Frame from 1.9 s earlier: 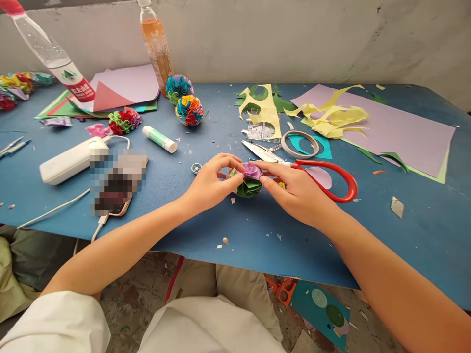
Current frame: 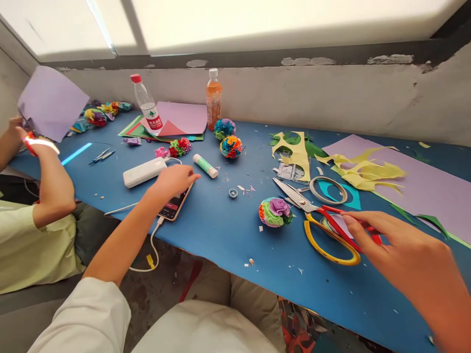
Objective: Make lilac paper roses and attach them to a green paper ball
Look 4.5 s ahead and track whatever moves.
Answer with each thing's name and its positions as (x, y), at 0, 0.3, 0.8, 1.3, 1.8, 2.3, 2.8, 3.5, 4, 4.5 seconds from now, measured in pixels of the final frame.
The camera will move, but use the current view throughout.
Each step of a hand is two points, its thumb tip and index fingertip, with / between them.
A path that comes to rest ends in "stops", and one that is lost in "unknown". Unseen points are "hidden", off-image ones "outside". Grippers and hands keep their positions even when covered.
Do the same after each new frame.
scissors with red and yellow handles: (318, 216) (318, 216) (318, 216) (321, 215) (317, 211) (321, 209) (405, 238) (395, 242) stops
thin roll of white tape: (328, 190) (328, 190) (328, 190) (328, 190) (328, 190) (328, 190) (328, 190) (328, 187) (335, 182) (286, 250)
left hand: (200, 175)/(191, 180) (170, 162)/(165, 158) (210, 163)/(210, 160) (239, 242)/(238, 217) (231, 259)/(232, 228) unknown
right hand: (350, 220)/(344, 215) (354, 224)/(351, 222) (349, 205)/(345, 203) (328, 213)/(324, 208) (327, 212)/(325, 207) (337, 212)/(339, 206) (421, 246)/(423, 244) (316, 199)/(320, 200) (326, 195)/(319, 194) (294, 293)/(288, 290)

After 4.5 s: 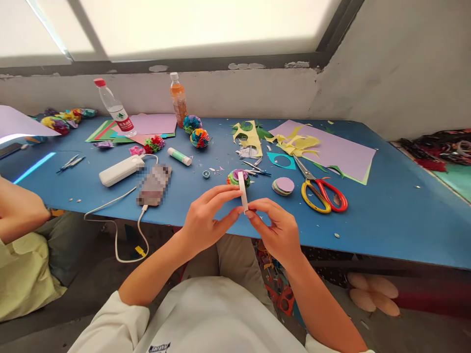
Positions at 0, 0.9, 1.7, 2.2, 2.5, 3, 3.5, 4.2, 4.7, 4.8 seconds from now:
scissors with red and yellow handles: (316, 186) (316, 186) (316, 186) (316, 186) (316, 186) (314, 185) (324, 182) (299, 215) (290, 211) (291, 210)
thin roll of white tape: (243, 192) (234, 256) (227, 228) (222, 211) (223, 207) (232, 209) (237, 217) (232, 208) stops
left hand: (240, 209)/(245, 193) (227, 258)/(230, 248) (218, 233)/(220, 234) (211, 198)/(212, 201) (210, 180)/(208, 187) (234, 201)/(233, 201) (235, 213)/(234, 206) (232, 201)/(226, 202) (230, 205)/(224, 207) (231, 205)/(223, 207)
right hand: (247, 210)/(243, 209) (247, 272)/(235, 279) (246, 229)/(238, 239) (241, 219)/(231, 223) (237, 220)/(229, 219) (316, 194)/(321, 192) (323, 189)/(329, 193) (305, 223)/(305, 208) (289, 218)/(296, 201) (290, 218)/(297, 202)

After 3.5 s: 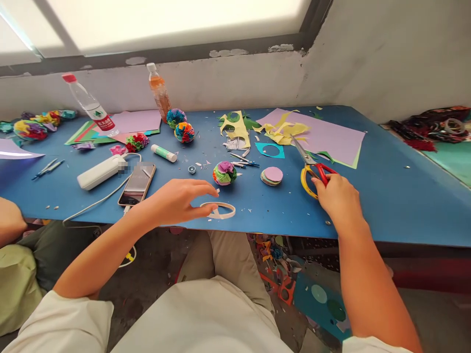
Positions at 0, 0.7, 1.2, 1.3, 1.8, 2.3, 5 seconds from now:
scissors with red and yellow handles: (313, 168) (289, 204) (279, 200) (280, 199) (277, 199) (274, 198) hidden
thin roll of white tape: (219, 210) (214, 202) (214, 201) (214, 202) (215, 203) (216, 198) hidden
left hand: (216, 206)/(217, 199) (213, 194)/(209, 196) (212, 198)/(207, 201) (213, 198)/(206, 201) (216, 201)/(208, 203) (217, 205)/(211, 206) (173, 100)/(167, 124)
right hand: (312, 175)/(319, 178) (293, 211)/(293, 196) (276, 207)/(283, 189) (277, 207)/(284, 189) (278, 204)/(279, 190) (279, 200)/(277, 188) unknown

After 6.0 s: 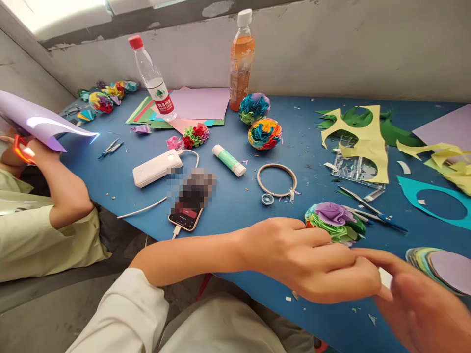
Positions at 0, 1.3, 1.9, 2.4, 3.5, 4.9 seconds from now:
multicolored paper flower ball: (333, 224) (334, 222) (352, 242) (354, 248) (348, 250) (348, 262)
left hand: (374, 294)/(335, 272) (338, 258)/(346, 210) (355, 250)/(354, 221) (374, 289)/(371, 228) (392, 301)/(367, 224) (358, 273)/(355, 238)

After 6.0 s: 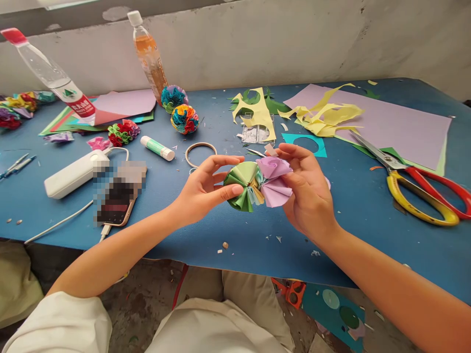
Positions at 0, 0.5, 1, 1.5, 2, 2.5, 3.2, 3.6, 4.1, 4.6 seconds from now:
multicolored paper flower ball: (258, 183) (258, 182) (246, 192) (236, 191) (229, 194) (227, 196) stops
small piece of white tape: hidden hidden (266, 179) (257, 177) (245, 166) (257, 172) (236, 189) (237, 186) hidden hidden
left hand: (243, 187)/(238, 166) (242, 184)/(239, 165) (241, 198)/(241, 171) (233, 189)/(236, 176) (227, 187)/(225, 182) (225, 190)/(237, 190) (231, 189)/(238, 184) (233, 190)/(240, 181) (235, 191)/(240, 183) (227, 188)/(240, 182)
right hand: (279, 166)/(281, 147) (284, 167)/(285, 147) (265, 203)/(287, 175) (265, 201)/(275, 166) (242, 195)/(251, 164) (251, 178)/(257, 163) (239, 189)/(246, 184) (238, 187)/(241, 185) (240, 188)/(236, 187) (240, 189)/(232, 186)

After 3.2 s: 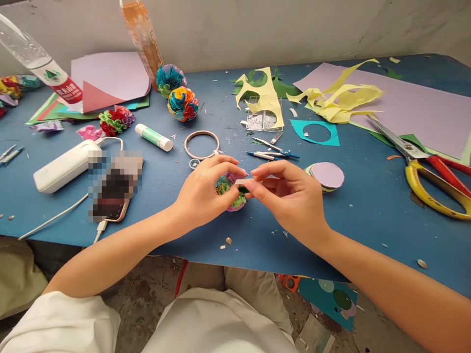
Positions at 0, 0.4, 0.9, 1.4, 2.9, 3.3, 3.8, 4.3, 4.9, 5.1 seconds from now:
multicolored paper flower ball: (233, 192) (236, 191) (236, 191) (235, 192) (240, 197) (242, 197) (239, 189) (235, 181) (230, 178) (231, 179)
scissors with red and yellow handles: (422, 164) (422, 164) (422, 164) (422, 164) (422, 164) (422, 164) (405, 161) (379, 156) (343, 189) (340, 190)
left hand: (236, 182)/(244, 176) (238, 183)/(246, 173) (240, 184)/(246, 175) (232, 181)/(246, 174) (238, 187)/(244, 181) (241, 189)/(246, 183) (241, 179)/(245, 179) (233, 162)/(236, 165) (234, 163)/(234, 169) (235, 166)/(236, 171)
right hand: (246, 182)/(254, 176) (245, 180)/(247, 177) (246, 181)/(242, 180) (246, 183)/(237, 179) (426, 160)/(433, 157) (427, 182)/(452, 180) unknown

